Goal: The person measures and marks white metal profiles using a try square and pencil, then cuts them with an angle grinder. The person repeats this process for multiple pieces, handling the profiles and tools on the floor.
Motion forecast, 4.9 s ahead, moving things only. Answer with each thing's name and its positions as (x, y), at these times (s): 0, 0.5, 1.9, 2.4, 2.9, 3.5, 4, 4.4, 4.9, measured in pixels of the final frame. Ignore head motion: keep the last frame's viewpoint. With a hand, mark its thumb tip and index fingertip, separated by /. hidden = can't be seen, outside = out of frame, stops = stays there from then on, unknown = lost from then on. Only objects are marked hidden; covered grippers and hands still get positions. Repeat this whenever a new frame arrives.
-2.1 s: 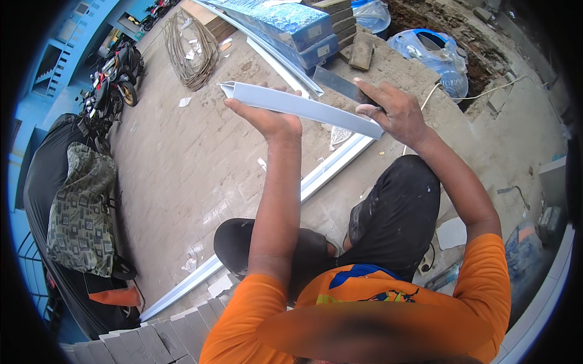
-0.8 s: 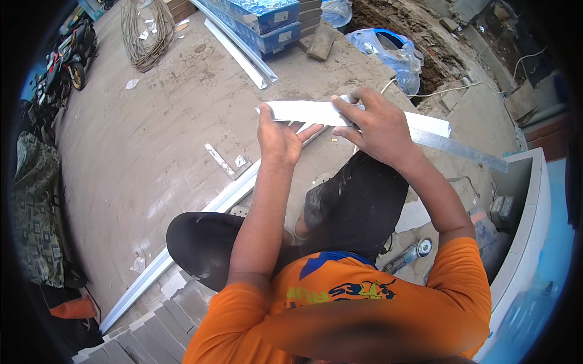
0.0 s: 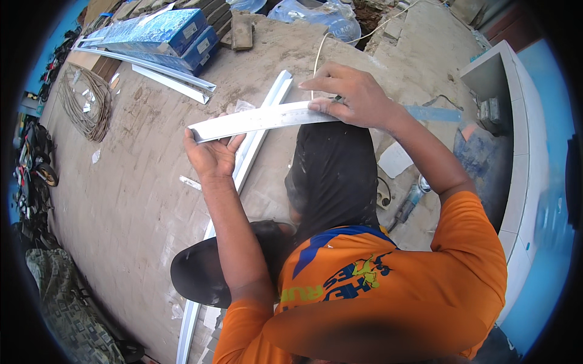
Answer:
short white metal profile: (284, 110) (284, 112) (269, 114) stops
long steel ruler: (314, 114) (329, 120) (306, 121) (310, 120) (297, 123) (297, 123) (297, 124) (298, 123) (301, 119)
dark green pencil: (338, 98) (410, 81) (410, 100) (317, 93) (312, 95) (312, 96) (312, 100) (312, 97) (304, 96)
left hand: (187, 130)/(214, 118) (178, 137)/(204, 123) (168, 139)/(189, 125) (168, 139)/(190, 127) (170, 139)/(193, 125) (170, 139)/(193, 125) (170, 139)/(194, 125) (169, 138)/(192, 125) (170, 138)/(190, 127)
right hand: (315, 107)/(307, 84) (389, 71)/(368, 67) (391, 99)/(388, 85) (310, 85)/(304, 102) (298, 107)/(298, 103) (298, 110)/(297, 104) (298, 110)/(297, 106) (298, 109)/(298, 104) (291, 105)/(288, 100)

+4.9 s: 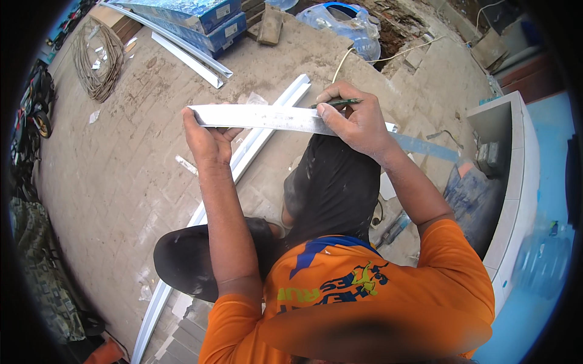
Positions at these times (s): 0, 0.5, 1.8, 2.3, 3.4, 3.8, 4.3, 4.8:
short white metal profile: (290, 112) (287, 111) (290, 114) (287, 82) (230, 158) (161, 157) (155, 171) (158, 148)
long steel ruler: (319, 125) (311, 122) (331, 129) (313, 67) (285, 121) stops
dark green pencil: (338, 103) (324, 104) (380, 104) (371, 128) (313, 108) (199, 156) (191, 164) (158, 104)
metal try square: (187, 165) (187, 165) (187, 165) (187, 165) (187, 165) (187, 165) (153, 154) (84, 169)
left hand: (185, 111)/(207, 106) (186, 110)/(209, 104) (184, 114)/(207, 108) (176, 98)/(207, 96) (218, 172)/(213, 166) (170, 174)/(164, 184) (160, 176)/(162, 185) (140, 152)/(157, 157)
right hand: (324, 108)/(321, 103) (309, 111)/(310, 108) (364, 134)/(370, 103) (355, 129)/(356, 118) (312, 119)/(310, 113) (213, 154)/(208, 157) (199, 162)/(197, 164) (165, 123)/(153, 122)

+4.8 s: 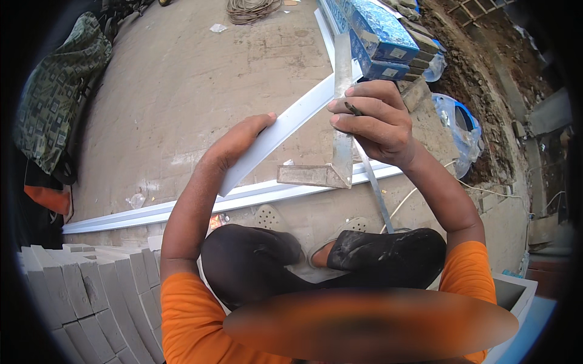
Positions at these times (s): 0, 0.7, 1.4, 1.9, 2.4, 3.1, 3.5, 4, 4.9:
short white metal profile: (287, 124) (362, 114) (355, 107) (348, 111) (351, 113) (353, 117) (347, 120) (350, 131) (354, 137)
dark green pencil: (353, 109) (455, 162) hidden hidden hidden hidden (427, 164) (395, 168) (397, 168)
metal try square: (343, 146) (321, 123) (334, 136) (336, 137) (333, 139) (331, 137) (319, 132) (323, 135) (326, 138)
left hand: (274, 114)/(274, 127) (351, 127)/(334, 154) (350, 143)/(337, 140) (344, 142)/(331, 145) (346, 142)/(333, 147) (348, 142)/(336, 148) (339, 141)/(326, 153) (337, 150)/(329, 148) (342, 156)/(332, 145)
right hand: (340, 128)/(336, 120) (425, 141)/(439, 114) (358, 172)/(348, 169) (361, 171)/(348, 168) (360, 171)/(347, 175) (355, 172)/(344, 171) (420, 167)/(423, 137) (386, 167)/(381, 152) (384, 168)/(381, 159)

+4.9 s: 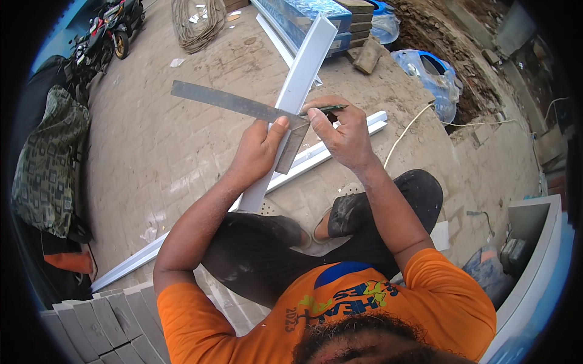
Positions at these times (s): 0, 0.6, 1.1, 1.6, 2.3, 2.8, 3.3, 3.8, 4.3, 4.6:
short white metal profile: (290, 103) (290, 101) (279, 85) (281, 86) (279, 97) (290, 99) (294, 100) (294, 103) (273, 85) (241, 99)
dark green pencil: (326, 109) (340, 100) (322, 126) (327, 126) (324, 131) (334, 102) (332, 105) (333, 105) (327, 123) (387, 109)
metal try square: (261, 110) (261, 113) (254, 101) (258, 100) (258, 109) (262, 107) (265, 109) (265, 110) (255, 99) (351, 49)
left hand: (282, 120)/(278, 118) (284, 119)/(278, 106) (273, 101)/(275, 104) (279, 101)/(278, 106) (275, 111)/(282, 121) (284, 113)/(283, 108) (292, 116)/(287, 103) (290, 116)/(286, 100) (275, 101)/(274, 101) (267, 102)/(248, 92)
right hand: (312, 113)/(310, 107) (330, 105)/(325, 105) (299, 114)/(292, 122) (301, 113)/(296, 124) (306, 116)/(298, 119) (321, 100)/(309, 95) (317, 104)/(311, 101) (319, 107)/(318, 105) (304, 110)/(295, 114) (364, 82)/(357, 87)

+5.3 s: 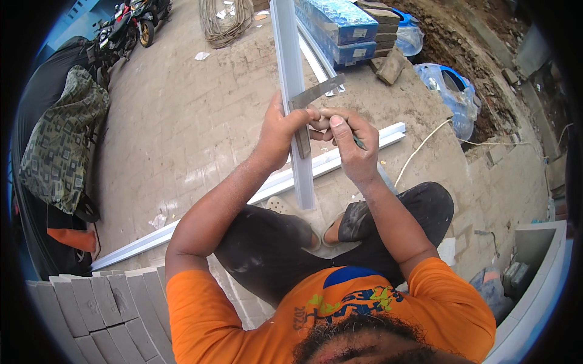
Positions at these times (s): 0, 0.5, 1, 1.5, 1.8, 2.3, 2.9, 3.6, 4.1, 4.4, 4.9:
short white metal profile: (292, 91) (335, 127) (374, 109) (362, 116) (357, 118) (360, 118) (361, 120) (357, 120) (337, 97) (327, 97) (329, 98)
dark green pencil: (356, 139) (400, 116) (436, 98) hidden hidden hidden hidden hidden (410, 99) (368, 122) (359, 122)
metal try square: (306, 97) (344, 137) (349, 129) (353, 134) (352, 135) (352, 138) (352, 140) (352, 139) (337, 115) (326, 112) (322, 112)
left hand: (312, 113)/(304, 96) (336, 144)/(331, 121) (329, 142)/(326, 123) (345, 132)/(335, 122) (347, 137)/(331, 127) (348, 137)/(333, 125) (348, 137)/(333, 126) (346, 136)/(331, 124) (325, 121)/(319, 105) (317, 115)/(310, 101) (316, 118)/(310, 102)
right hand: (341, 114)/(330, 106) (368, 69)/(348, 71) (458, 86)/(423, 75) (440, 87)/(402, 84) (436, 86)/(400, 86) (431, 82)/(397, 86) (427, 82)/(395, 87) (417, 79)/(389, 82) (398, 88)/(393, 71) (348, 114)/(348, 101) (341, 116)/(341, 110)

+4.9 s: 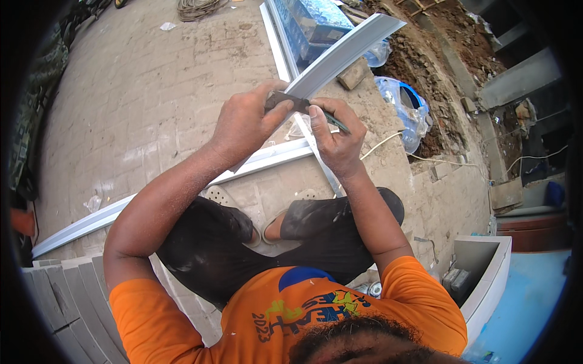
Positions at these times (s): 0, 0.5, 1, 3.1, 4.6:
short white metal profile: (302, 88) (306, 98) (323, 125) (271, 130) (280, 146)
metal try square: (291, 102) (296, 117) (248, 176) hidden (223, 135)
teal angle grinder: (370, 290) (370, 290) (370, 290) (370, 290) (342, 129)
left hand: (285, 107)/(281, 89) (288, 118)/(281, 103) (245, 164)/(239, 164) (262, 122)/(256, 132) (335, 151)/(335, 166)
right hand: (314, 109)/(315, 103) (355, 87)/(341, 78) (362, 98)/(347, 96) unknown

